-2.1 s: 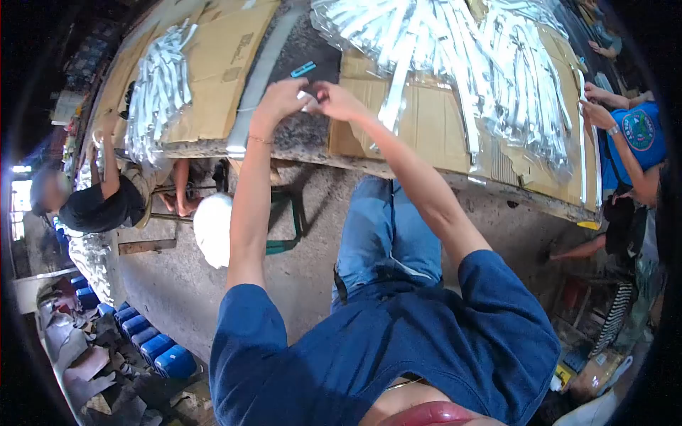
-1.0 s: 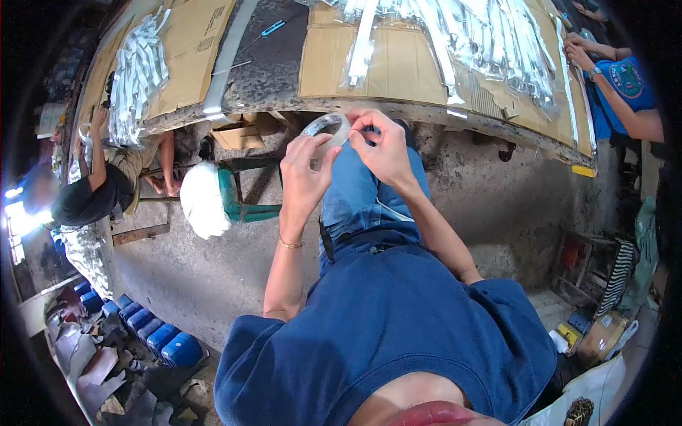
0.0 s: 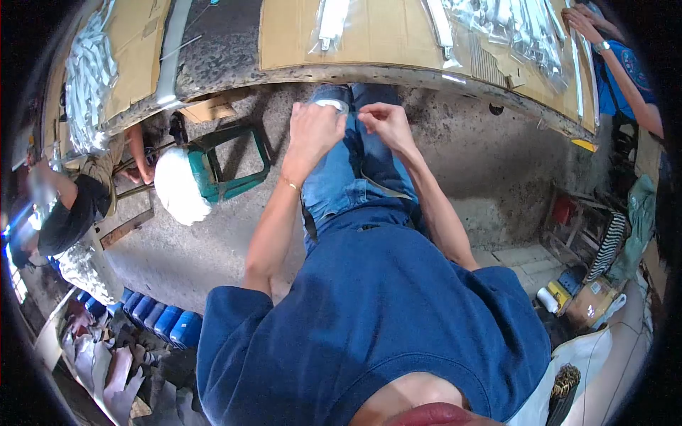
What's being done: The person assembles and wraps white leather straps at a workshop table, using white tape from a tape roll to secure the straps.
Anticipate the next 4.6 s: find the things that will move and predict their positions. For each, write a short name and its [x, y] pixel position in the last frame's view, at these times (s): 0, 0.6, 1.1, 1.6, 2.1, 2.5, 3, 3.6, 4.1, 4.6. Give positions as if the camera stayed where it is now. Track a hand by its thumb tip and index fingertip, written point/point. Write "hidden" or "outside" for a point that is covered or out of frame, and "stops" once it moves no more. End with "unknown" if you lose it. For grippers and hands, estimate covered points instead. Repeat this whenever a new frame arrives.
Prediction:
white tape roll: [331, 108] [337, 99] [334, 103] [331, 107] [339, 102] [340, 104] [308, 76] [271, 40] [242, 15] [248, 14]
left hand: [343, 117]/[331, 120] [346, 102]/[329, 104] [340, 96]/[327, 97] [332, 105]/[327, 106] [341, 106]/[334, 104] [347, 112]/[339, 109] [324, 83]/[307, 91] [272, 12]/[251, 14] [290, 12]/[274, 9] [452, 116]/[449, 111]
right hand: [360, 116]/[359, 113] [360, 103]/[358, 104] [370, 95]/[367, 97] [369, 106]/[362, 97] [356, 101]/[366, 80] [360, 101]/[371, 83] [341, 71]/[357, 55] [291, 5]/outside [397, 45]/[399, 41] [498, 131]/[505, 121]

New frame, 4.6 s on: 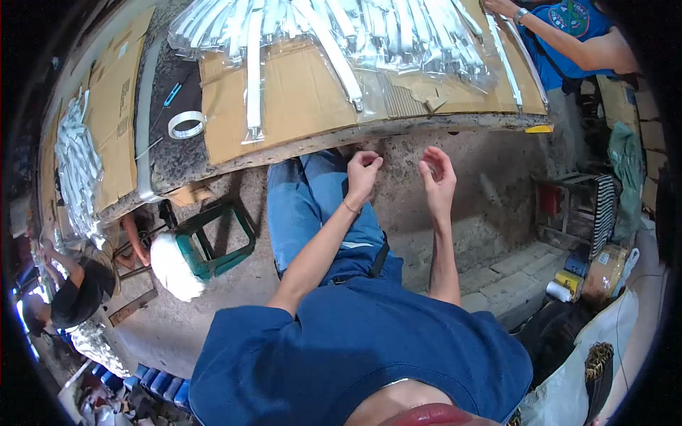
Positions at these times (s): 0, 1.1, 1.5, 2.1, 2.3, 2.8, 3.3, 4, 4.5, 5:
white strap in clear plastic sleeve: [334, 53] [327, 62] [332, 67] [330, 66] [331, 68] [329, 62] [329, 61] [326, 54] [321, 52] [307, 27]
left hand: [385, 160]/[383, 155] [340, 89]/[327, 108] [340, 108]/[332, 104] [336, 102]/[339, 93] [337, 105]/[342, 95] [337, 105]/[342, 96] [336, 110]/[341, 98] [336, 106]/[341, 98] [337, 108]/[338, 97] [332, 106]/[334, 97]
right hand: [422, 161]/[428, 148] [345, 99]/[351, 49] [337, 76]/[344, 54] [339, 75]/[346, 56] [341, 74]/[347, 57] [338, 67]/[336, 65] [335, 76]/[333, 76] [343, 80]/[338, 76] [348, 82]/[336, 74] outside

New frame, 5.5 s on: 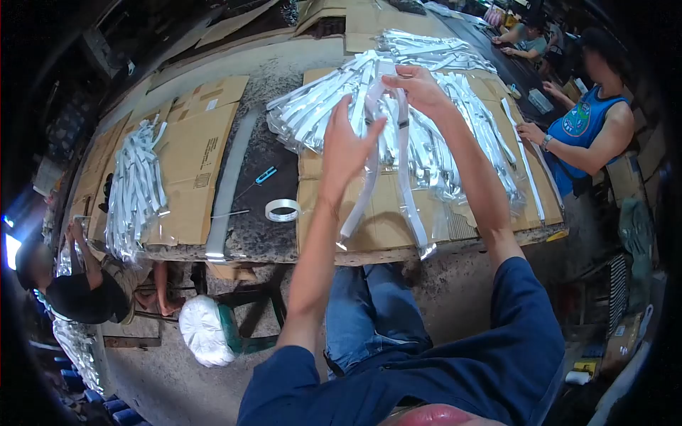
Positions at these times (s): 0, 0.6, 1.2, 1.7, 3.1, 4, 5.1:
white strap in clear plastic sleeve: [404, 144] [443, 122] [383, 38] [333, 79] [335, 89] stops
white strap in clear plastic sleeve: hidden hidden hidden hidden hidden [447, 76] [493, 60]
left hand: [377, 115]/[351, 98] [415, 66]/[409, 64] [347, 156]/[346, 153] [305, 130]/[286, 119] [330, 128]/[327, 124] [333, 127]/[331, 126] [336, 123]/[331, 124]
right hand: [384, 78]/[380, 75] [402, 43]/[401, 46] [401, 2]/outside [372, 30]/[385, 28] [400, 65]/[400, 59] [441, 78]/[448, 76] [501, 52]/[511, 54]

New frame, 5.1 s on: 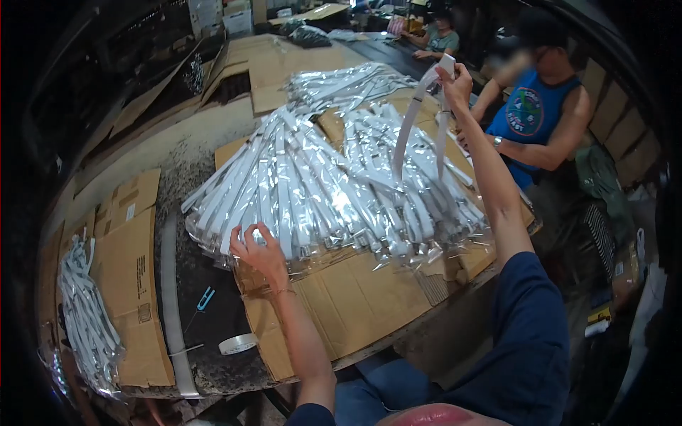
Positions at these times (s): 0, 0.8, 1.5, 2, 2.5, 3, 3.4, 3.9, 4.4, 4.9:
white strap in clear plastic sleeve: [428, 81] [371, 129] [287, 277] [292, 297] stops
thin blue pen-like tool: hidden hidden hidden hidden hidden [397, 391] [392, 392] [386, 397] [391, 389] [395, 372]
left hand: [260, 226]/[255, 227] [377, 260]/[371, 245] [319, 397]/[325, 398] [330, 399]/[328, 405] outside outside outside outside [413, 425]/[409, 415] [392, 420]/[385, 413]
right hand: [435, 67]/[447, 66] [399, 13]/[395, 1] [284, 198]/[282, 179] [351, 382]/[355, 372] [387, 383]/[395, 382] [412, 378]/[417, 383] [406, 378]/[411, 383] [402, 384]/[407, 388] [414, 375]/[415, 380] [417, 358]/[414, 361]

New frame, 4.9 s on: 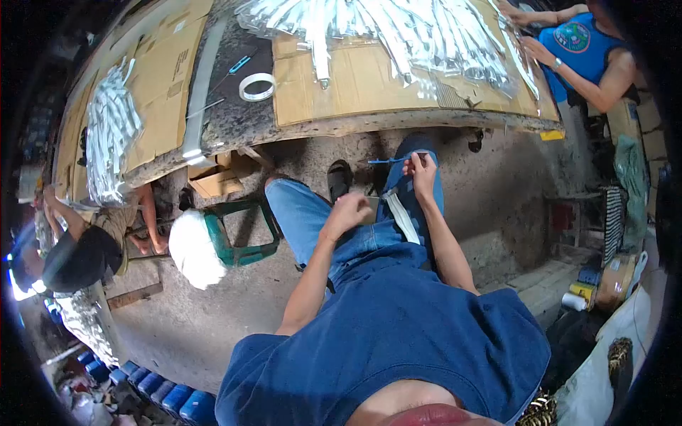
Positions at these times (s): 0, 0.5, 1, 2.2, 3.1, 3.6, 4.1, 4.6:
thin blue pen-like tool: [390, 161] [403, 165] [419, 178] [376, 174] [392, 184] [402, 180] [399, 179] hidden
left hand: [372, 215]/[368, 206] [324, 216]/[320, 216] [360, 239]/[359, 235] [369, 232]/[368, 228] outside/[485, 423] outside/[594, 361] unknown
right hand: [414, 152]/[411, 157] [428, 153]/[426, 162] [440, 173]/[436, 174] [401, 170]/[397, 168] [410, 179]/[406, 178] [425, 175]/[420, 176] [419, 178]/[413, 175] [415, 172]/[410, 171]

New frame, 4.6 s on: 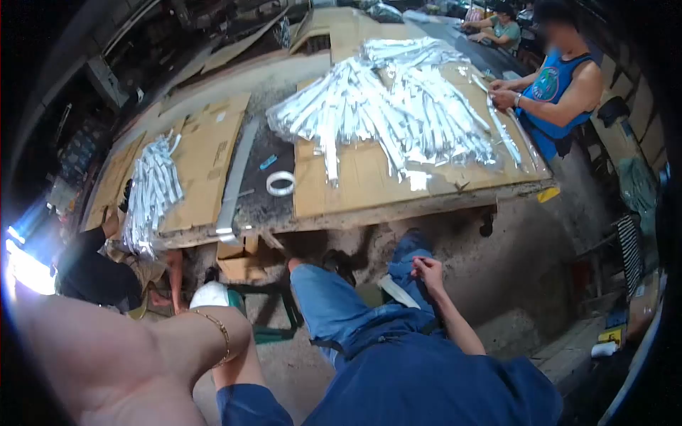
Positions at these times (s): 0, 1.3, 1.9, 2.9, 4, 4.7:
thin blue pen-like tool: hidden [392, 211] [376, 241] [368, 244] [374, 243] [371, 236]
right hand: [412, 256]/[409, 256] [398, 207]/[397, 210] [394, 246]/[390, 245] [384, 259]/[381, 250] [381, 264]/[375, 264] [380, 266]/[372, 255]

